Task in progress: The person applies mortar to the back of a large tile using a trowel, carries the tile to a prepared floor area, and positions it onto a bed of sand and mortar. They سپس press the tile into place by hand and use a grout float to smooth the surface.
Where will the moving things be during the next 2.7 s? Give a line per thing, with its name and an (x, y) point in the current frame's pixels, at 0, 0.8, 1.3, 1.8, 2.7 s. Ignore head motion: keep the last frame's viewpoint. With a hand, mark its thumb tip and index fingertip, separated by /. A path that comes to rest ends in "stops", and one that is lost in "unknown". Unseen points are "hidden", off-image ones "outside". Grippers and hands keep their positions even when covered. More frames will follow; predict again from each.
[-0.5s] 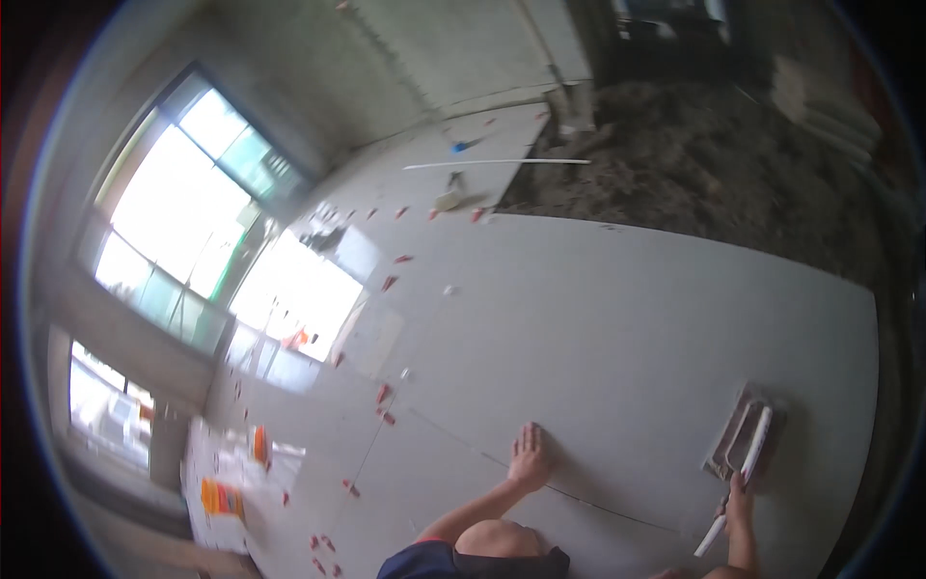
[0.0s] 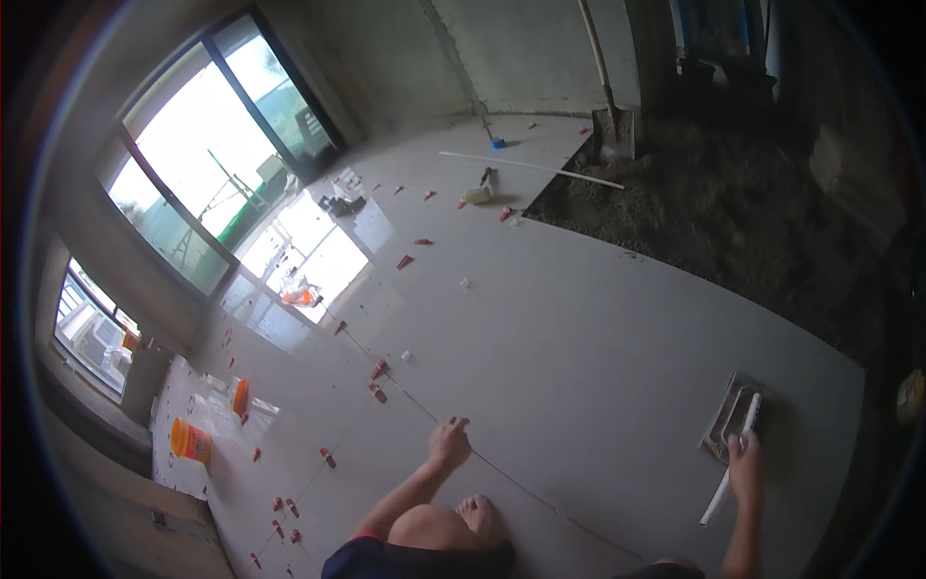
left hand: (464, 436)/(467, 425) (514, 266)/(488, 259) (513, 270)/(488, 263) (460, 227)/(439, 234) (461, 228)/(440, 229)
right hand: (731, 441)/(739, 437) (575, 304)/(590, 281) (570, 290)/(587, 273) (570, 292)/(589, 279) (515, 154)/(516, 150)

